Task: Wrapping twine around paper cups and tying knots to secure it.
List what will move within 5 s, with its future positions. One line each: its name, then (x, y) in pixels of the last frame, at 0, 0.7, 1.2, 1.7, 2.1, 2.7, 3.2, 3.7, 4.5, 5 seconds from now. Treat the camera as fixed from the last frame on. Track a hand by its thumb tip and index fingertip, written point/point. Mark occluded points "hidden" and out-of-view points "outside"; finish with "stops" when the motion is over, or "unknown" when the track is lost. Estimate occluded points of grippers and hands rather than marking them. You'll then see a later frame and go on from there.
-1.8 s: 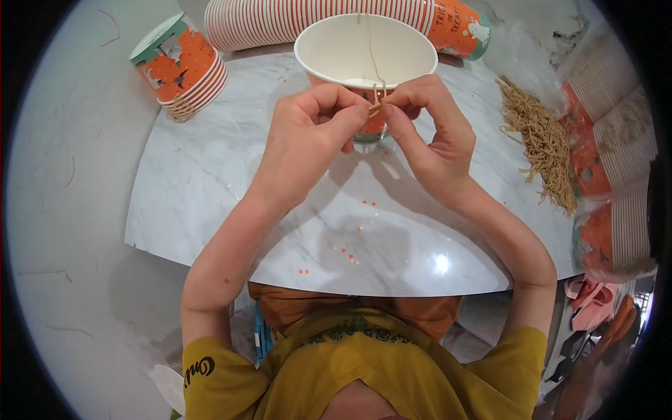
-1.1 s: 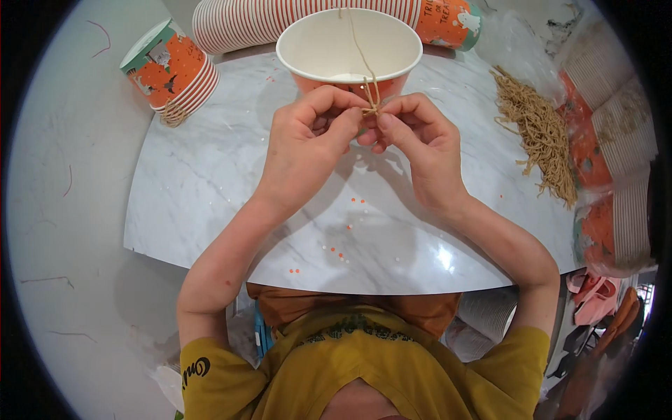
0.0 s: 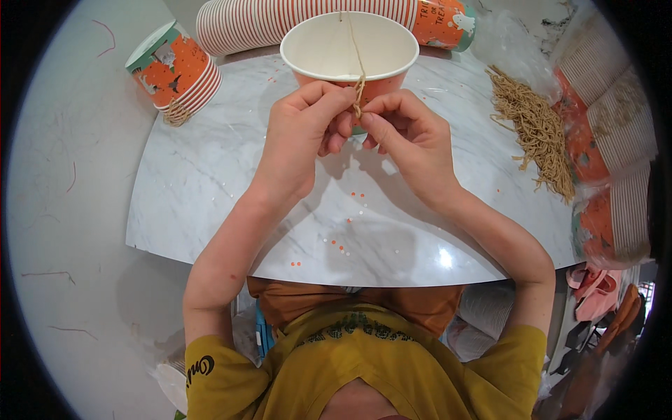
orange Halloween paper cup: (350, 69) (349, 68) (348, 69) (349, 71) (349, 71) (350, 71) (355, 72) (359, 74) (360, 73) (372, 71)
tan twine string: (360, 90) (357, 85) (365, 103) (365, 105) (365, 103) (365, 105) (363, 107) (360, 112) (352, 121) (371, 112)
left hand: (350, 91)/(348, 113) (345, 93)/(344, 115) (350, 90)/(351, 108) (347, 85)/(346, 112) (342, 84)/(342, 112) (342, 84)/(339, 112) (335, 85)/(334, 110) (327, 84)/(325, 102) (328, 88)/(315, 100) (331, 91)/(332, 85)
right hand: (367, 122)/(366, 116) (374, 124)/(367, 115) (382, 118)/(380, 108) (381, 117)/(381, 110) (381, 115)/(381, 106) (382, 122)/(384, 113) (379, 124)/(379, 116) (375, 124)/(375, 114) (368, 139)/(367, 130) (396, 130)/(385, 100)

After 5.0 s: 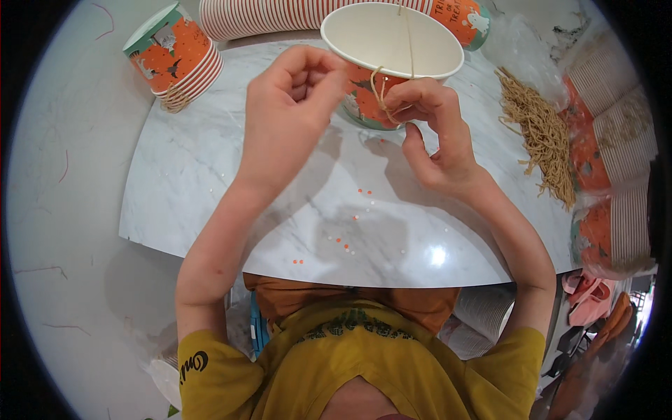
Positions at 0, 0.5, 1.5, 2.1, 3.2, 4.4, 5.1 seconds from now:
tan twine string: (385, 107) (394, 111) (395, 107) (401, 94) (375, 100) (369, 117) (363, 116)
left hand: (345, 82)/(346, 76) (368, 112)/(395, 70) (374, 107)/(381, 97) (353, 93)/(363, 85) (375, 103)/(380, 108) (361, 94)/(359, 106) (338, 88)/(360, 61)
right hand: (409, 127)/(402, 96) (419, 124)/(417, 82) (408, 110)/(403, 95) (441, 97)/(435, 86) (389, 133)/(388, 123) (391, 152)/(390, 142) (381, 146)/(380, 133)

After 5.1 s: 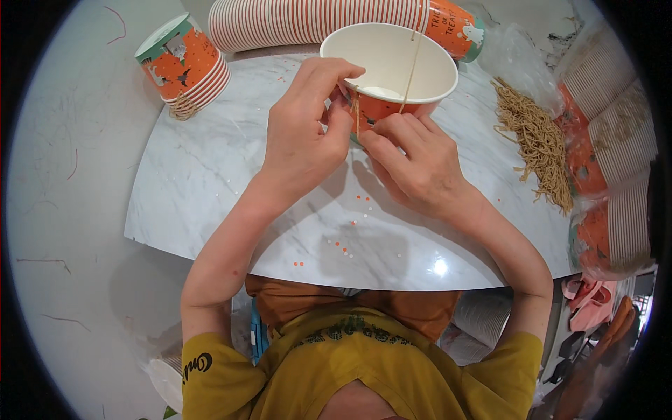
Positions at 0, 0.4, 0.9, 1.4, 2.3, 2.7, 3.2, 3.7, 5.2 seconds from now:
orange Halloween paper cup: (387, 83) (355, 77) (351, 81) (348, 80) (373, 86) (374, 84) (379, 84) (378, 83) (383, 63)
tan twine string: (359, 126) (376, 116) (385, 102) (359, 128) (374, 141) (374, 134) (376, 135) (374, 130) (391, 84)
left hand: (336, 100)/(356, 75) (293, 81)/(300, 76) (287, 80)/(294, 75) (270, 79)/(285, 76) (287, 83)/(311, 77) (301, 82)/(317, 64) (332, 99)/(324, 109) (326, 103)/(321, 111) (325, 95)/(326, 74)
right hand: (377, 154)/(376, 142) (395, 132)/(403, 129) (407, 113)/(422, 113) (391, 149)/(369, 135) (446, 72)/(430, 55) (450, 71)/(430, 60) (443, 95)/(456, 57) (424, 106)/(407, 81) (424, 100)/(426, 94)

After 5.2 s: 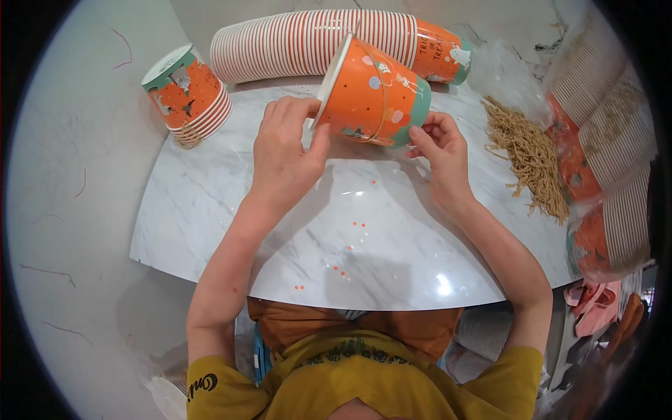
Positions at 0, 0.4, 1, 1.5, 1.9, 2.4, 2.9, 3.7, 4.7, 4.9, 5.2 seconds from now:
orange Halloween paper cup: (373, 93) (366, 98) (351, 103) (317, 76) (229, 54) (196, 69) (171, 73) (178, 78) (186, 85) stops
tan twine string: (381, 113) (363, 113) (348, 117) (312, 86) (202, 79) (170, 121) (155, 120) (174, 117) (186, 124) stops
left hand: (320, 127)/(320, 108) (312, 118)/(308, 104) (292, 112)/(292, 104) (255, 89)/(257, 83) (170, 81)/(176, 76) (148, 108)/(155, 102) (134, 98)/(138, 97) (144, 87)/(157, 89) (154, 109)/(171, 116) (157, 112)/(173, 119) (160, 112)/(173, 115)
right hand: (413, 126)/(415, 120) (410, 129)/(417, 120) (419, 122)/(412, 107) (389, 166)/(383, 164) (319, 170)/(316, 165) (253, 73)/(245, 85) (212, 65)/(207, 75) (215, 74)/(213, 85) (220, 92)/(225, 99) stops

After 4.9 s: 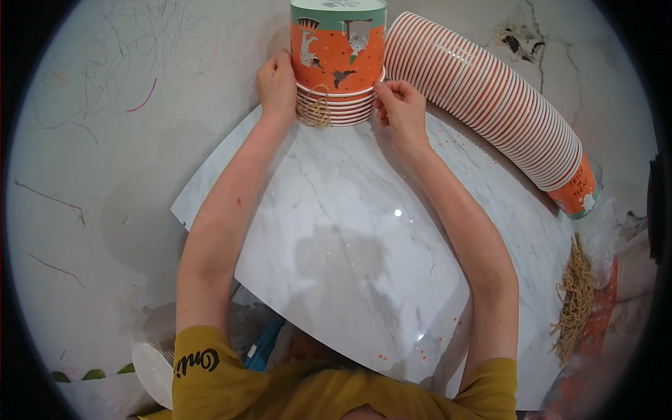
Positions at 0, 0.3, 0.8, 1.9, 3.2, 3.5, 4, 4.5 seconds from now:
orange Halloween paper cup: (337, 46) (340, 46) (339, 46) (337, 49) (335, 46) (327, 39) (355, 46) (355, 46)
tan twine string: (317, 90) (317, 90) (316, 89) (313, 93) (314, 93) (302, 91) hidden hidden
left hand: (282, 52)/(294, 68) (285, 52)/(295, 64) (288, 54)/(300, 62) (290, 75)/(297, 61) (287, 71)/(290, 59) (283, 72)/(285, 58) (347, 47)/(340, 17) (551, 173)/(576, 166)
right hand: (376, 82)/(378, 93) (374, 86)/(376, 96) (372, 89)/(374, 96) (373, 93)/(373, 103) (344, 112)/(345, 122) (384, 145)/(383, 153) (583, 227)/(582, 221) (585, 205)/(582, 202)

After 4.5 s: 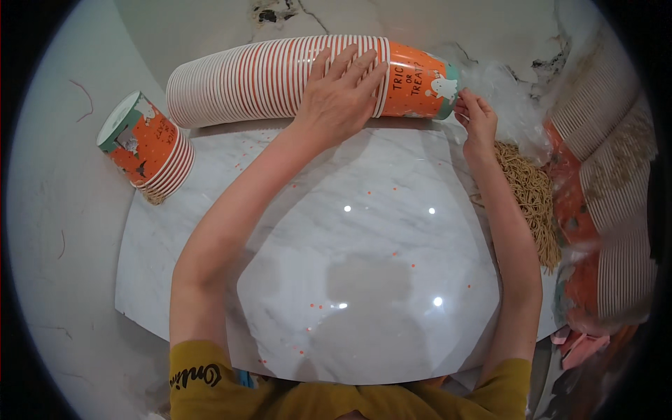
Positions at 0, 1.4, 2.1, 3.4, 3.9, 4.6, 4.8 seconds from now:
orange trick-or-treat paper cup: (421, 83) (494, 127) (376, 160) (294, 172) (297, 168) (304, 165) (304, 163)
left hand: (368, 97)/(387, 67) (371, 91)/(379, 63) (339, 200)/(363, 173) (305, 185)/(316, 173) stops
right hand: (461, 93)/(457, 94) (533, 154)/(530, 151) (455, 177)/(439, 170) (413, 205)/(416, 204) (500, 175)/(501, 170) (482, 184)/(484, 180) (497, 176)/(497, 171)

